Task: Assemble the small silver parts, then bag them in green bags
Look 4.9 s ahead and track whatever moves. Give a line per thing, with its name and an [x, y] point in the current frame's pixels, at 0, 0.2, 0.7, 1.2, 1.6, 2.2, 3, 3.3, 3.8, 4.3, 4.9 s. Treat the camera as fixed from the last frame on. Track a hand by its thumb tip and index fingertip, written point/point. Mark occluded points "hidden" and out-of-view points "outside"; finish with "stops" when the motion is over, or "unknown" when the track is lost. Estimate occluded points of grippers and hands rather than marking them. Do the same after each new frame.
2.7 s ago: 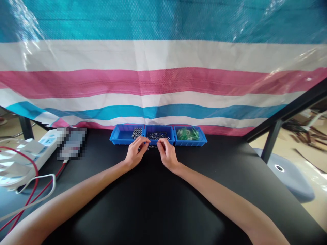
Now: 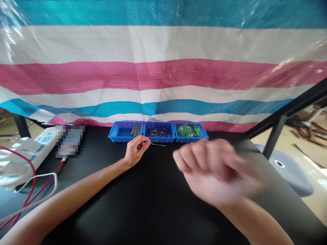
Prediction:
left hand: [148, 143]/[149, 143] [148, 143]/[149, 143] [149, 142]/[149, 142] [148, 143]/[151, 141] [144, 140]/[147, 138] [146, 142]/[151, 137] [148, 143]/[150, 139] [147, 142]/[147, 138] [149, 144]/[150, 142] [148, 142]/[148, 140] [149, 143]/[147, 141]

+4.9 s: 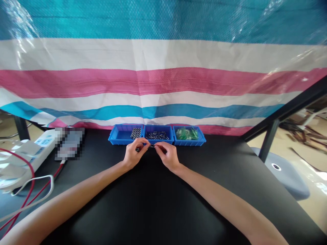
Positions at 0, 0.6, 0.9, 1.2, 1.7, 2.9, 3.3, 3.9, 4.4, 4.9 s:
right hand: [156, 146]/[154, 147] [156, 147]/[153, 147] [155, 147]/[153, 148] [156, 147]/[154, 150] [158, 145]/[155, 147] [158, 145]/[156, 147] [155, 146]/[154, 147] [158, 146]/[156, 145] [164, 135]/[161, 130] [156, 148]/[153, 148]

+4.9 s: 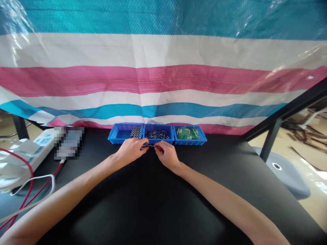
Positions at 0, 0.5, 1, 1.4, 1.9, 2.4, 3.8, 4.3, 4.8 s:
left hand: [147, 148]/[147, 146] [143, 150]/[144, 148] [149, 148]/[150, 146] [150, 148]/[152, 145] [150, 146]/[149, 142] [150, 145]/[150, 142] [148, 146]/[149, 142] [151, 147]/[151, 144] [148, 146]/[151, 141]
right hand: [156, 147]/[153, 148] [157, 148]/[153, 148] [155, 146]/[154, 148] [155, 146]/[154, 148] [158, 144]/[156, 142] [156, 146]/[154, 143] [153, 149]/[152, 147] [156, 146]/[154, 147] [158, 145]/[154, 148]

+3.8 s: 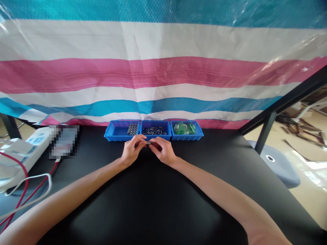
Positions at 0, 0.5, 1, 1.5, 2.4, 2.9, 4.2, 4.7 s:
handful of small silver cylindrical parts: [137, 144] [139, 144] [138, 144] [137, 144] [137, 144] [136, 145] [122, 125] [124, 128]
left hand: [145, 142]/[146, 138] [148, 143]/[148, 140] [145, 142]/[148, 137] [145, 142]/[146, 138] [146, 141]/[145, 139] [146, 143]/[147, 138] [130, 125]/[129, 124] [130, 132]/[128, 131]

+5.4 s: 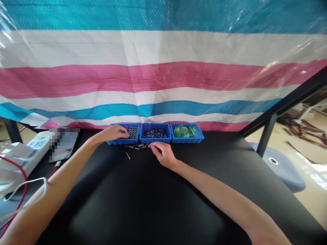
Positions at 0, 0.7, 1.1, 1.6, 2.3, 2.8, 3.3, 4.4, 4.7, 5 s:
left hand: [130, 135]/[127, 139] [129, 137]/[119, 142] [129, 137]/[120, 142] [127, 136]/[126, 139] [127, 136]/[124, 141] [126, 137]/[121, 141] [126, 137]/[119, 140] unknown

